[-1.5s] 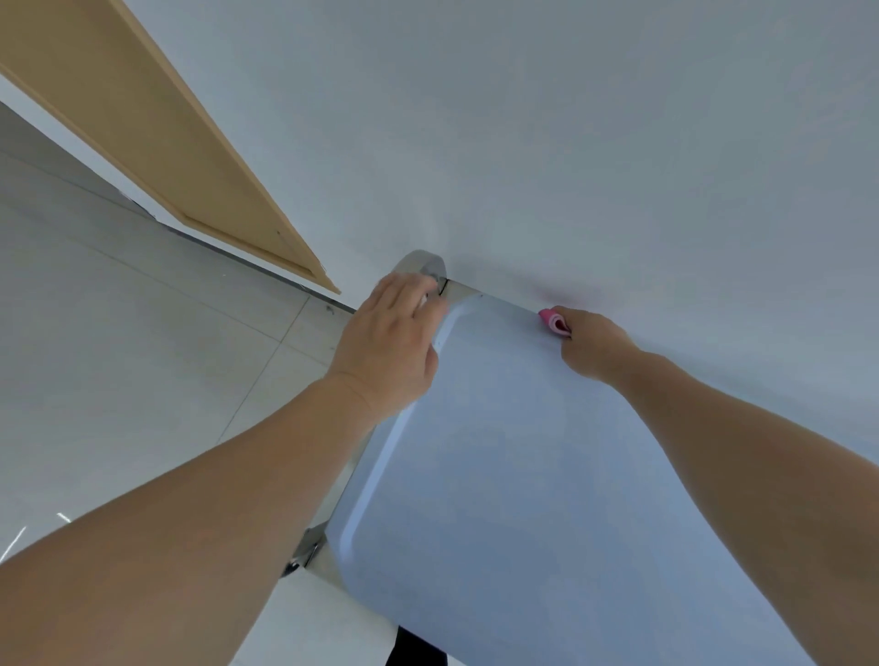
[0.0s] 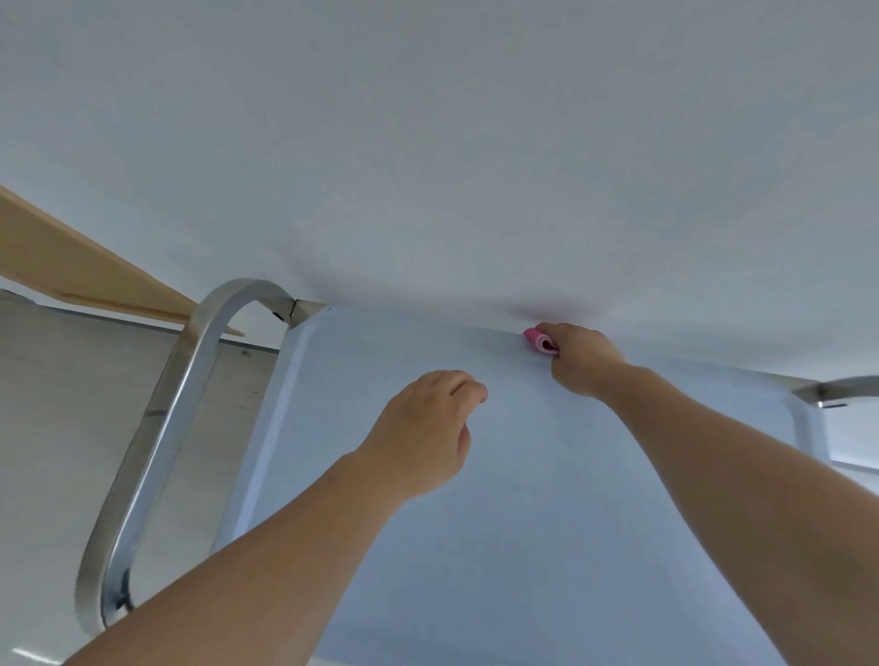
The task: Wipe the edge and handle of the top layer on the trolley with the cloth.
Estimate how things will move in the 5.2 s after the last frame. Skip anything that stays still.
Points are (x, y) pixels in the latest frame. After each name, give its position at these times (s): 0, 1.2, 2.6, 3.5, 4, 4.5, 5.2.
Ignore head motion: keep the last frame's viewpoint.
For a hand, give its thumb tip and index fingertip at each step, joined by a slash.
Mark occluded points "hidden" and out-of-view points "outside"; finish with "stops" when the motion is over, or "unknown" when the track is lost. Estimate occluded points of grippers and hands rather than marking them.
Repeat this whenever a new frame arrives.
pink cloth: (540, 341) (676, 364) outside outside outside outside outside
left hand: (454, 419)/(479, 394) (605, 417)/(615, 413) (874, 629)/(878, 485) outside outside outside outside
right hand: (567, 353)/(534, 335) (709, 379)/(666, 348) outside outside outside outside outside

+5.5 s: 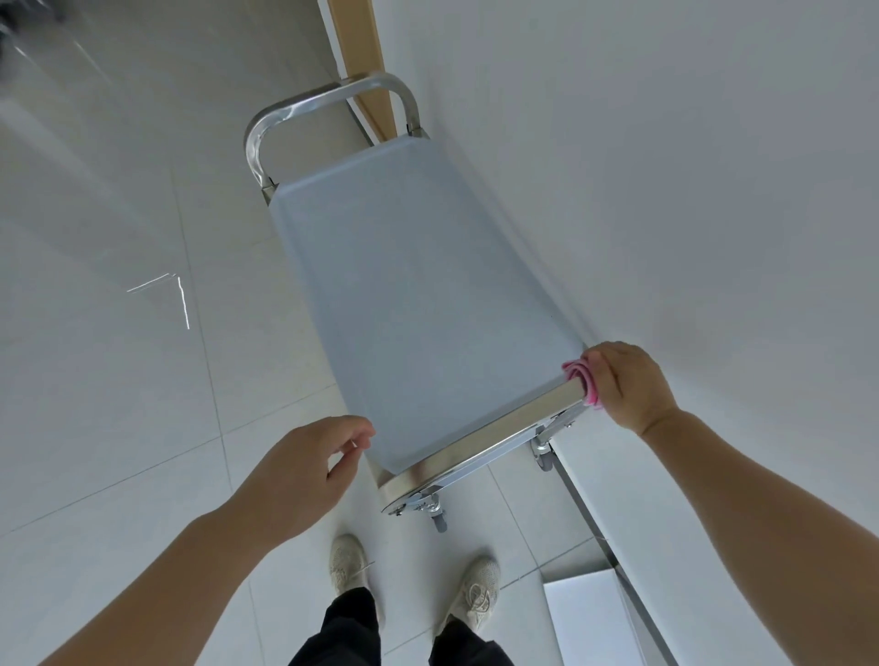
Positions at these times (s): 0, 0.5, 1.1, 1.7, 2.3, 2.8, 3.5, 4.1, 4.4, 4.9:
pink cloth: (585, 380) (542, 388) (435, 448) (258, 470) (72, 282) (79, 139) (173, 99) (264, 120) (250, 123) (252, 133)
left hand: (356, 448)/(376, 436) (346, 461)/(365, 445) (249, 463)/(272, 444) (98, 423)/(126, 415) (59, 272)/(84, 262) (66, 134)/(69, 101) (156, 90)/(159, 71) (206, 90)/(221, 80) (196, 97)/(209, 91) (186, 104)/(198, 101)
right hand: (593, 349)/(582, 371) (558, 373)/(552, 390) (393, 479)/(410, 473) (259, 455)/(255, 459) (47, 301)/(24, 277) (131, 155)/(117, 103) (187, 98)/(185, 97) (271, 132)/(274, 115) (245, 121)/(257, 117) (234, 130)/(253, 142)

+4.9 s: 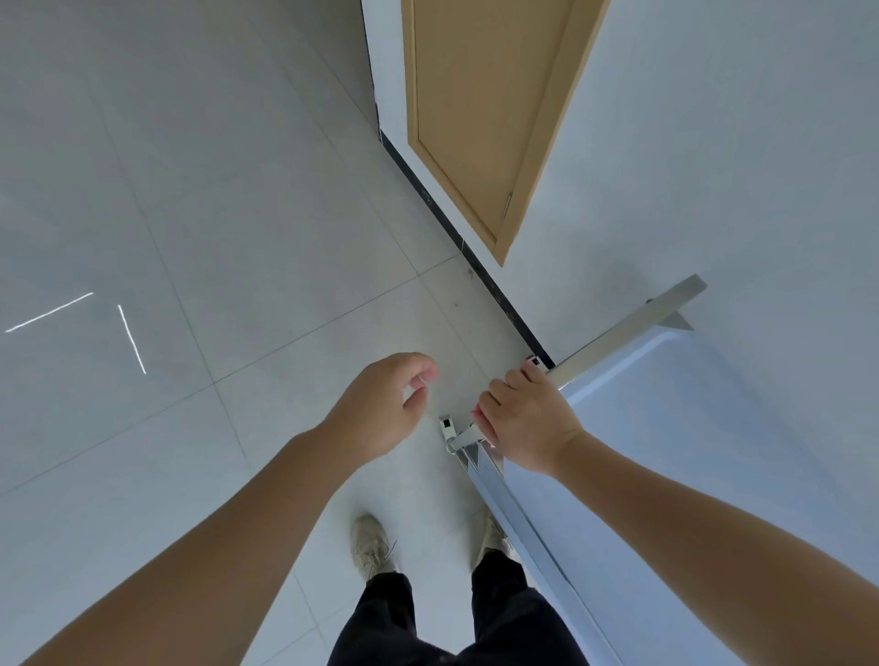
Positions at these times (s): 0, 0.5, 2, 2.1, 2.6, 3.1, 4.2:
pink cloth: (508, 401) (552, 384) (689, 287) (688, 287) (663, 298) (546, 370) (580, 189)
left hand: (419, 387)/(435, 376) (437, 374)/(454, 363) (529, 326)/(552, 320) (531, 327)/(555, 320) (536, 332)/(561, 325) (511, 314)/(537, 309) (550, 154)/(536, 157)
right hand: (477, 398)/(504, 410) (552, 355)/(555, 362) (697, 269)/(676, 282) (698, 271)/(676, 282) (620, 333)/(606, 324) (553, 429)/(518, 389) (664, 154)/(599, 120)

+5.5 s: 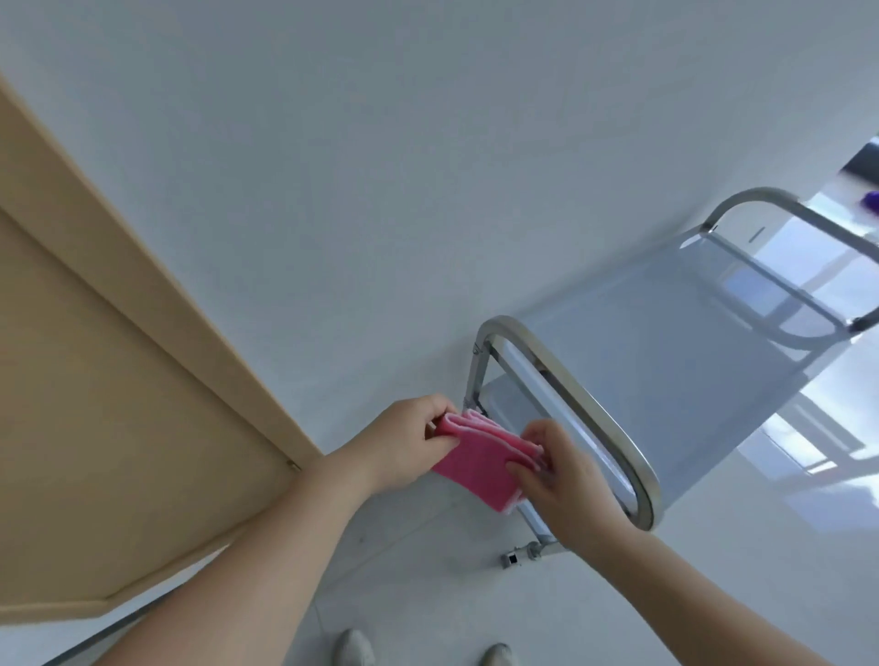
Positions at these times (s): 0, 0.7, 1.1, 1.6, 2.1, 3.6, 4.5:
pink cloth: (486, 459) (478, 402) (494, 372) (494, 362) (493, 366) (583, 456) (494, 360)
left hand: (460, 431)/(464, 431) (467, 389)/(473, 387) (477, 367)/(483, 365) (480, 347)/(481, 330) (482, 346)/(485, 339) stops
right hand: (513, 460)/(522, 449) (488, 412)/(488, 400) (513, 383)/(510, 372) (511, 390)/(506, 360) (505, 382)/(493, 352) (587, 481)/(595, 447) (502, 379)/(497, 349)

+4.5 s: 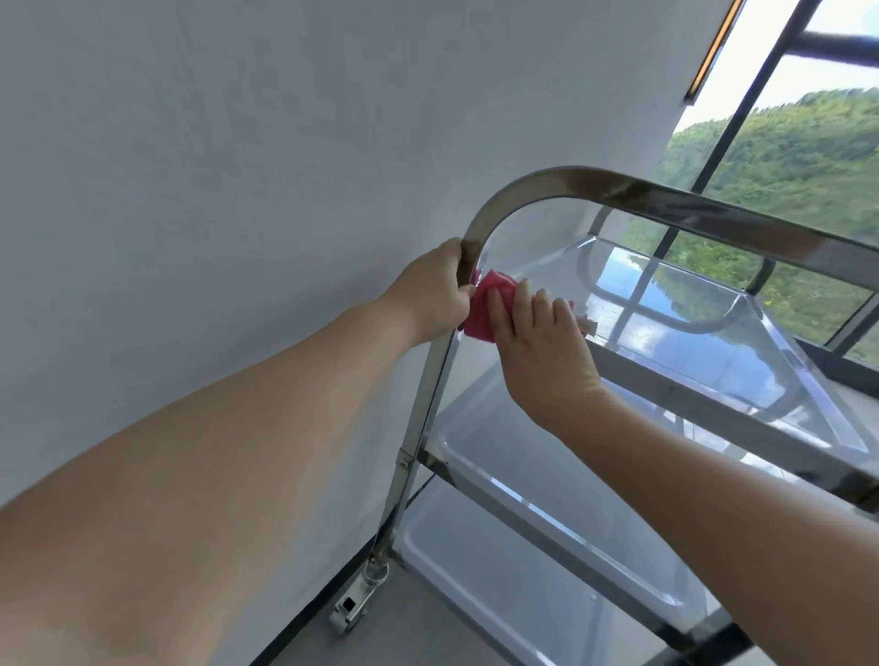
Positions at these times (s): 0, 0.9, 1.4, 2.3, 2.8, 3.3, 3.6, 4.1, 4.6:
pink cloth: (492, 306) hidden hidden outside outside outside outside outside outside
left hand: (472, 281)/(478, 269) outside unknown

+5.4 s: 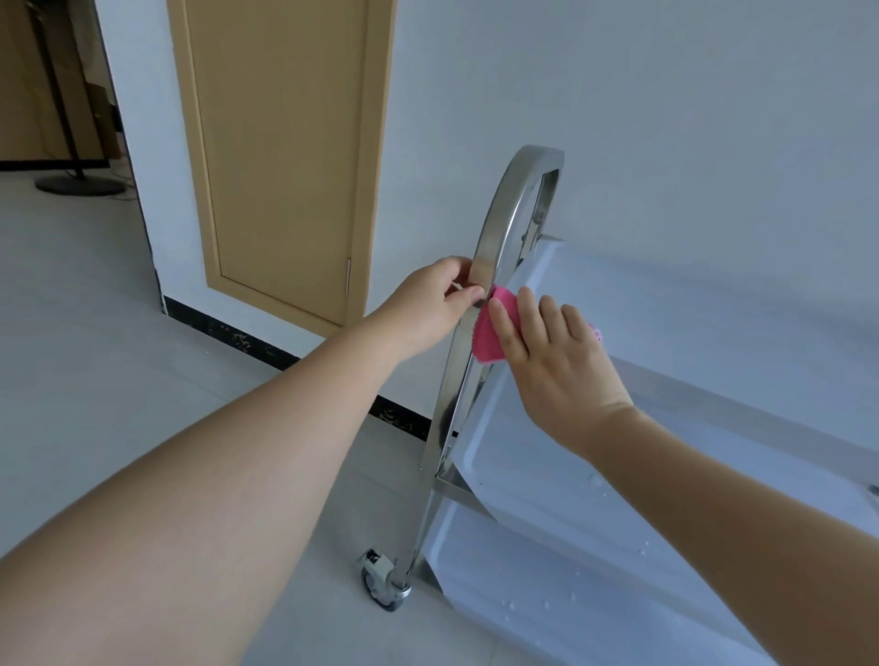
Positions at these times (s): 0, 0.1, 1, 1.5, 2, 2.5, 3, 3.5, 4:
pink cloth: (497, 327) (506, 329) (610, 368) (669, 391) (781, 430) outside outside outside outside
left hand: (480, 283)/(490, 279) (480, 285)/(489, 281) (480, 288)/(490, 282) (587, 329)/(605, 311) (716, 389)/(721, 380) (818, 433)/(828, 411) outside outside outside
right hand: (530, 355)/(508, 289) (543, 356)/(517, 295) (659, 391)/(624, 334) (722, 419)/(680, 356) (847, 461)/(789, 393) outside outside outside outside

